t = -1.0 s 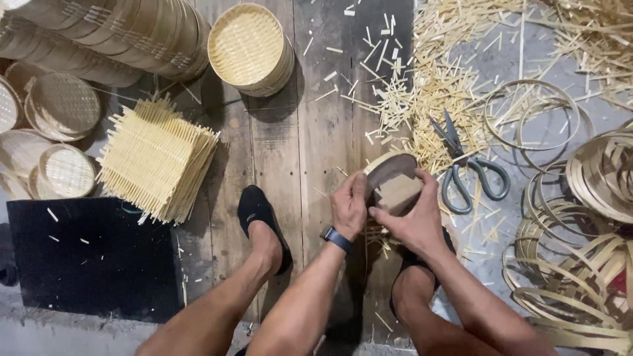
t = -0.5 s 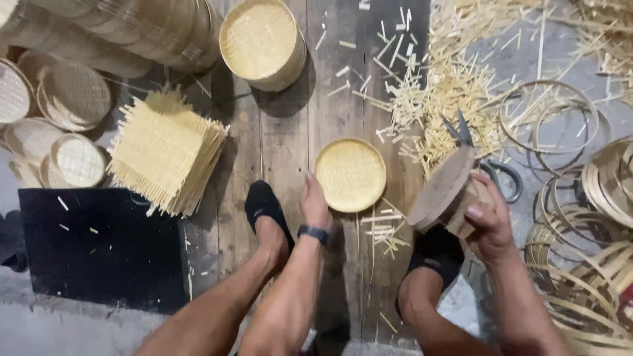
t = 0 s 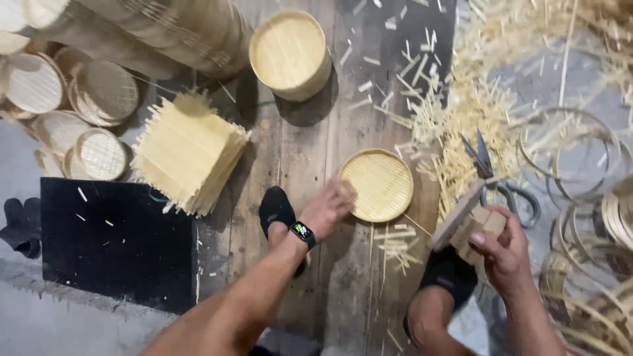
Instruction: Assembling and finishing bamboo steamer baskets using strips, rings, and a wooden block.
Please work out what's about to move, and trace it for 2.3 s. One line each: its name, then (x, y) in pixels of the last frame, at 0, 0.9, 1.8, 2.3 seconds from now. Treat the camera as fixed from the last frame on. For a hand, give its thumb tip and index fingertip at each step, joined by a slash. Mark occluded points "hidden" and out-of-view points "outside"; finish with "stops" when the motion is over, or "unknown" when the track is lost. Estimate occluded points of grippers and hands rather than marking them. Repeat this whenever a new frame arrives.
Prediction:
round wooden block with handle: (467, 222) (466, 228) (396, 191) (393, 189)
round woven bamboo basket: (377, 185) (281, 50) (280, 41) (280, 41)
square woven bamboo mat: (185, 152) (185, 152) (185, 152) (169, 141)
left hand: (339, 213)/(353, 205) (282, 95)/(292, 90) (234, 153)/(220, 135) (188, 161)/(188, 160)
right hand: (482, 239)/(487, 210) (476, 244)/(487, 217) (428, 206)/(424, 205) (434, 206)/(425, 218)

